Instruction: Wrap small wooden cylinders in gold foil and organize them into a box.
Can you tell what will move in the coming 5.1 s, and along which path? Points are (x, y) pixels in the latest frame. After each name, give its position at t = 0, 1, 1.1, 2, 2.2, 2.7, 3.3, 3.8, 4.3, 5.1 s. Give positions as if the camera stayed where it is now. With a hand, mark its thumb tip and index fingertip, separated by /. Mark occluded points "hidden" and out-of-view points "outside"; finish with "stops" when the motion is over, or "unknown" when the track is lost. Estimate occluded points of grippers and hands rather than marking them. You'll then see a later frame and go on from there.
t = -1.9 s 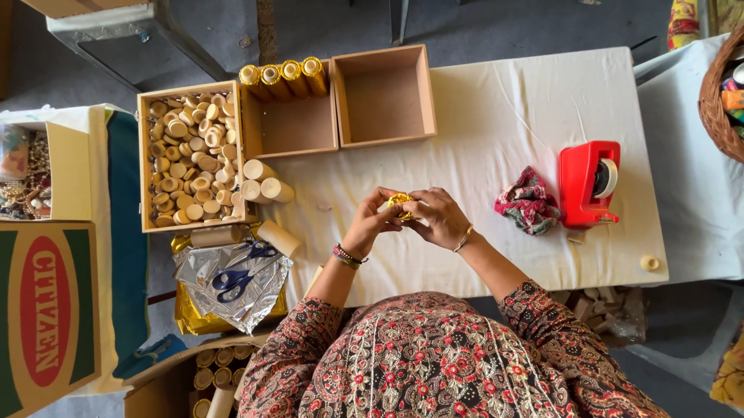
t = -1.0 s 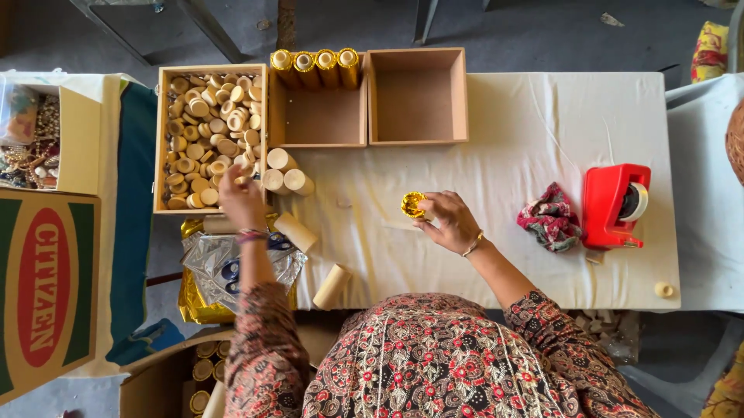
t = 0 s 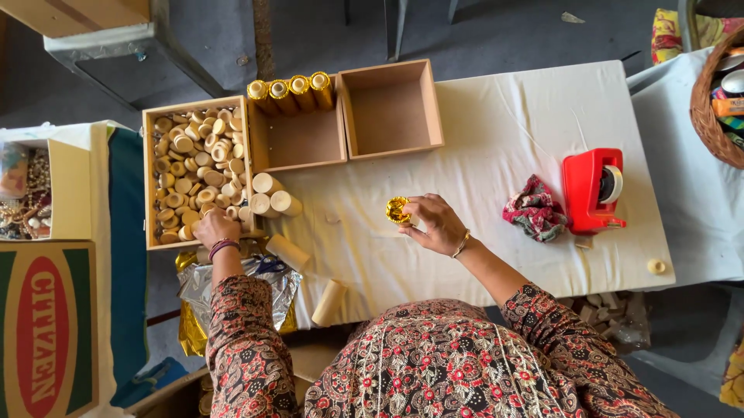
gold foil-wrapped cylinder: (399, 210) (404, 214) (405, 215) (402, 214) (400, 214) (405, 189) (382, 203) (304, 135) (268, 115) (266, 115)
round wooden cap: hidden (395, 214) (397, 214) (400, 212) (399, 212) (415, 170) (396, 189) (300, 131) (263, 113) (259, 108)
left hand: (229, 218)/(224, 215) (396, 224)/(392, 206) (400, 224)/(398, 208) (397, 208)/(408, 199) (398, 208)/(406, 200) (405, 218)/(388, 189) (363, 212)/(381, 205) (375, 223)/(363, 202) (375, 221)/(364, 202) (378, 229)/(366, 206)
right hand: (400, 230)/(406, 210) (402, 232)/(406, 196) (403, 233)/(406, 197) (407, 233)/(411, 197) (404, 231)/(408, 194) (399, 208)/(410, 173) (386, 219)/(378, 188) (298, 149)/(291, 122) (263, 129)/(257, 102) (285, 135)/(279, 126)

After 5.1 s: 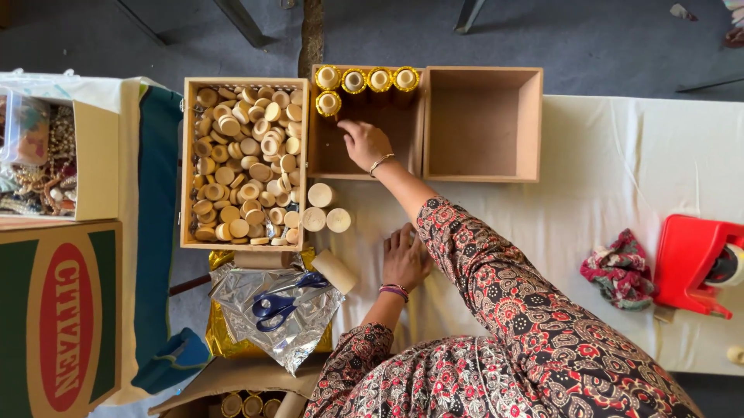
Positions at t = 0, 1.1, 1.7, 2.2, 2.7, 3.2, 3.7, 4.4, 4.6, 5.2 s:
gold and silver foil sheet: hidden (279, 300) (280, 296) (283, 299) (305, 300) (293, 276) (289, 279) (456, 248) (458, 255) (434, 256)
plain wooden cylinder: (335, 271) (335, 271) (335, 271) (335, 271) (335, 271) (335, 271) (335, 271) (335, 271) (335, 271) (330, 255)
left hand: (431, 258)/(421, 229) (312, 315)/(295, 319) (295, 299)/(289, 300) (317, 305)/(308, 300) (325, 305)/(308, 294) (293, 285)/(291, 287) (275, 276)/(282, 272) (436, 292)/(443, 268) (433, 279)/(440, 263) (347, 249)/(302, 240)
right hand: (344, 135)/(340, 123) (492, 304)/(491, 300) (498, 310)/(498, 303) (503, 308)/(504, 300) (506, 308)/(506, 302) (505, 308)/(506, 302) (482, 296)/(479, 285) (492, 243)/(515, 223) (470, 280)/(468, 257) (465, 268)/(439, 260)

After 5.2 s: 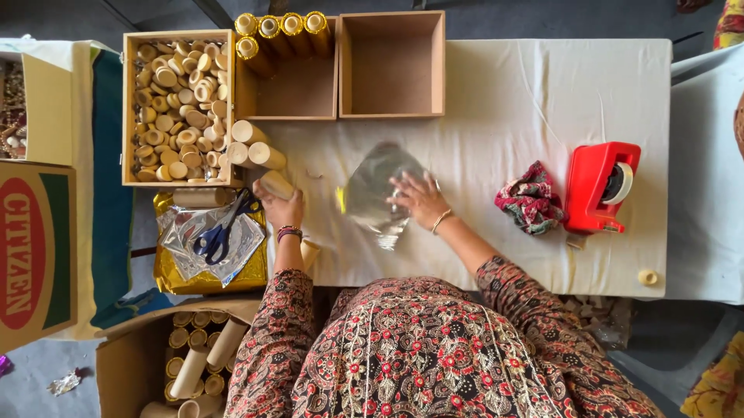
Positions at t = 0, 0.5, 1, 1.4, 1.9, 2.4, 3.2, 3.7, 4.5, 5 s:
gold and silver foil sheet: (381, 193) (390, 180) (389, 175) (397, 173) stops
plain wooden cylinder: (277, 186) (347, 192) (403, 185) (384, 197) (386, 192) (392, 193) (390, 190) (393, 189) (404, 187) (405, 187)
left hand: (298, 187)/(255, 179) (352, 209)/(334, 185) (377, 219)/(358, 177) (373, 226)/(368, 183) (376, 221)/(381, 199) (374, 219)/(376, 215) (373, 190)/(379, 177) (373, 188)/(372, 179) (374, 183)/(373, 176) (374, 182)/(374, 177)
right hand: (411, 204)/(385, 196) (403, 201)/(391, 176) (407, 206)/(411, 177) (402, 212)/(391, 189) (403, 211)/(392, 182) (402, 209)/(391, 179) (394, 198)/(394, 181) (389, 191)/(392, 180) (435, 231)/(434, 210) (432, 225)/(441, 202)

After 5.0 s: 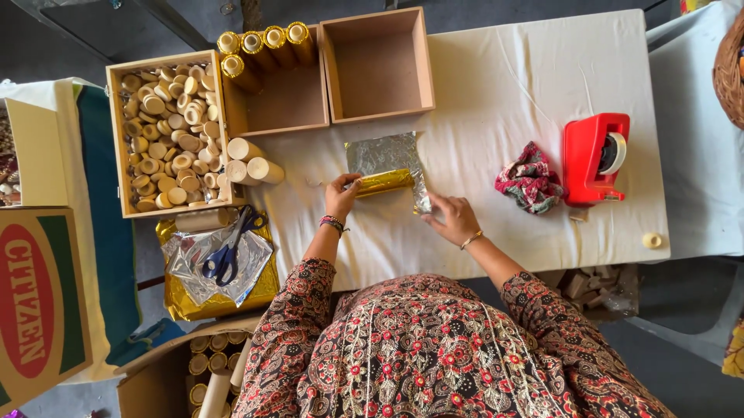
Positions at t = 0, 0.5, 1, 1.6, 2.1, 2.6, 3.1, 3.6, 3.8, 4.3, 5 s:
right hand: (422, 216)/(428, 192) (386, 194)/(384, 179) (624, 180)/(625, 180) (622, 185)/(624, 185) (611, 204)/(635, 199) (447, 197)/(447, 191) (376, 186)/(370, 182) (373, 184)/(369, 180) (373, 183)/(370, 178) (382, 177)/(370, 180) (373, 192)/(364, 177)

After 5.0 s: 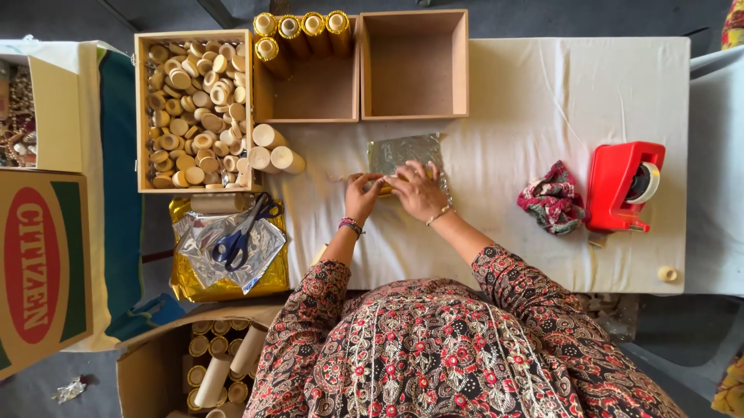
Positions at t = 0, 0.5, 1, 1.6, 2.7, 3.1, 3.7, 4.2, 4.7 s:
gold and silver foil sheet: (405, 160) (393, 162) (388, 156) (388, 153) (427, 172) (419, 182) (412, 180) (417, 178) (416, 156)
plain wooden cylinder: (393, 186) (390, 178) (384, 167) (385, 155) (424, 182) (418, 187) (413, 185) (418, 187) (414, 169)
left hand: (382, 181)/(378, 174) (384, 195)/(373, 173) (373, 179)/(372, 163) (376, 174)/(367, 149) (416, 206)/(422, 203) (406, 211)/(408, 173) (400, 196)/(408, 157) (409, 197)/(403, 156) (413, 199)/(399, 168)
right hand: (393, 194)/(386, 179) (387, 175)/(378, 172) (377, 166)/(378, 160) (375, 141)/(376, 135) (422, 212)/(415, 189) (421, 214)/(426, 183) (420, 219)/(429, 180) (420, 210)/(421, 184) (424, 183)/(418, 166)

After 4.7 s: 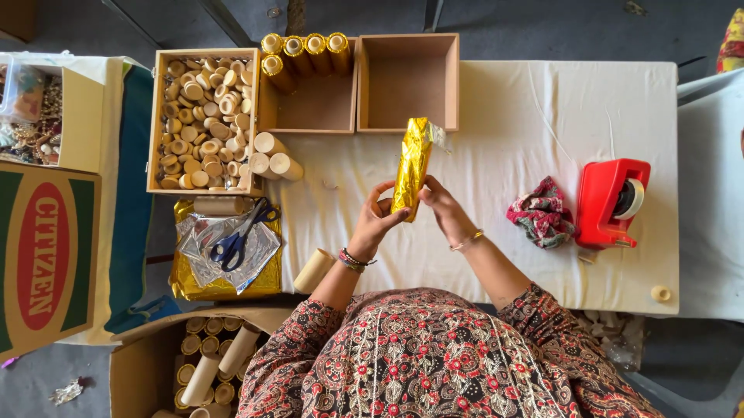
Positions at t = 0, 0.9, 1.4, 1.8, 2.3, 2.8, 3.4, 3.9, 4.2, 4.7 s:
gold and silver foil sheet: (412, 170) (407, 172) (399, 200) (405, 205) (408, 213) (404, 206) (399, 207) (403, 215) (401, 208) (401, 203)
plain wooden cylinder: (409, 182) (408, 184) (403, 206) (409, 208) (411, 214) (406, 209) (400, 209) (404, 218) (402, 210) (401, 205)
small gold foil scrap: hidden hidden hidden (386, 180) (378, 179) (337, 186) hidden hidden hidden hidden
left hand: (407, 211)/(396, 182) (418, 223)/(397, 174) (388, 193)/(386, 180) (392, 197)/(395, 191) (396, 194)/(396, 190) (343, 172)/(340, 158) (294, 212)/(297, 183) (395, 207)/(397, 193) (393, 202)/(397, 197) (260, 168)/(254, 150)
right hand: (418, 195)/(414, 180) (411, 212)/(422, 169) (404, 230)/(418, 182) (408, 226)/(418, 196) (410, 227)/(405, 204) (410, 229)/(409, 205) (405, 232)/(408, 203) (410, 236)/(403, 205) (407, 228)/(406, 204) (407, 225)/(407, 200)

